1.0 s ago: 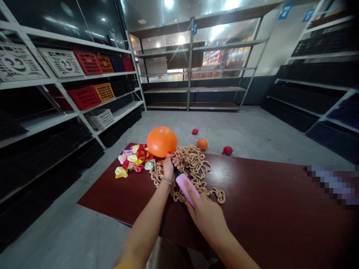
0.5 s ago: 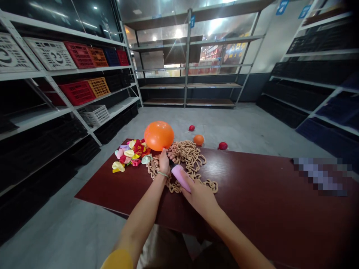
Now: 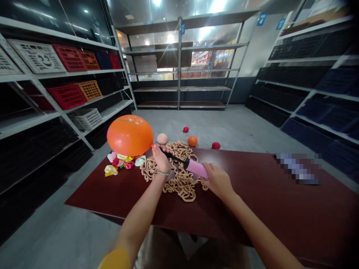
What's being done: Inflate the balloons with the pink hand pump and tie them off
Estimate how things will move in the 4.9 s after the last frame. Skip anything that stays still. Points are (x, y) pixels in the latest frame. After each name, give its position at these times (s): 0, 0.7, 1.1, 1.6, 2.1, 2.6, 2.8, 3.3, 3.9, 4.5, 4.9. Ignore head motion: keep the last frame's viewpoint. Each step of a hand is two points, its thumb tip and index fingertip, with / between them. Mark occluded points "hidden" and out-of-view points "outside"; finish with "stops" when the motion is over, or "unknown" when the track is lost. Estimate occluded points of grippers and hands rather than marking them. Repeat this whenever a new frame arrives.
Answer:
orange printed balloon: (130, 135) (128, 144) (144, 138) (127, 158) (111, 125) (140, 124) (111, 115) (136, 125) (145, 130) (136, 135) (93, 128)
pink hand pump: (191, 165) (192, 162) (187, 164) (187, 165) (198, 160) (190, 164) (196, 161) (192, 164) (190, 165) (191, 164) (193, 161)
left hand: (156, 142)/(161, 149) (150, 148)/(154, 151) (161, 149)/(166, 154) (158, 148)/(163, 154) (149, 139)/(156, 144) (161, 145)/(167, 150) (148, 135)/(155, 141) (160, 142)/(166, 147) (164, 146)/(170, 151) (163, 142)/(168, 147) (156, 132)/(157, 138)
right hand: (204, 176)/(203, 166) (206, 166)/(203, 157) (199, 172)/(197, 161) (198, 173)/(196, 164) (208, 168)/(205, 159) (199, 173)/(197, 162) (203, 170)/(201, 161) (200, 172)/(199, 162) (199, 174)/(197, 163) (199, 173)/(197, 163) (200, 171)/(199, 161)

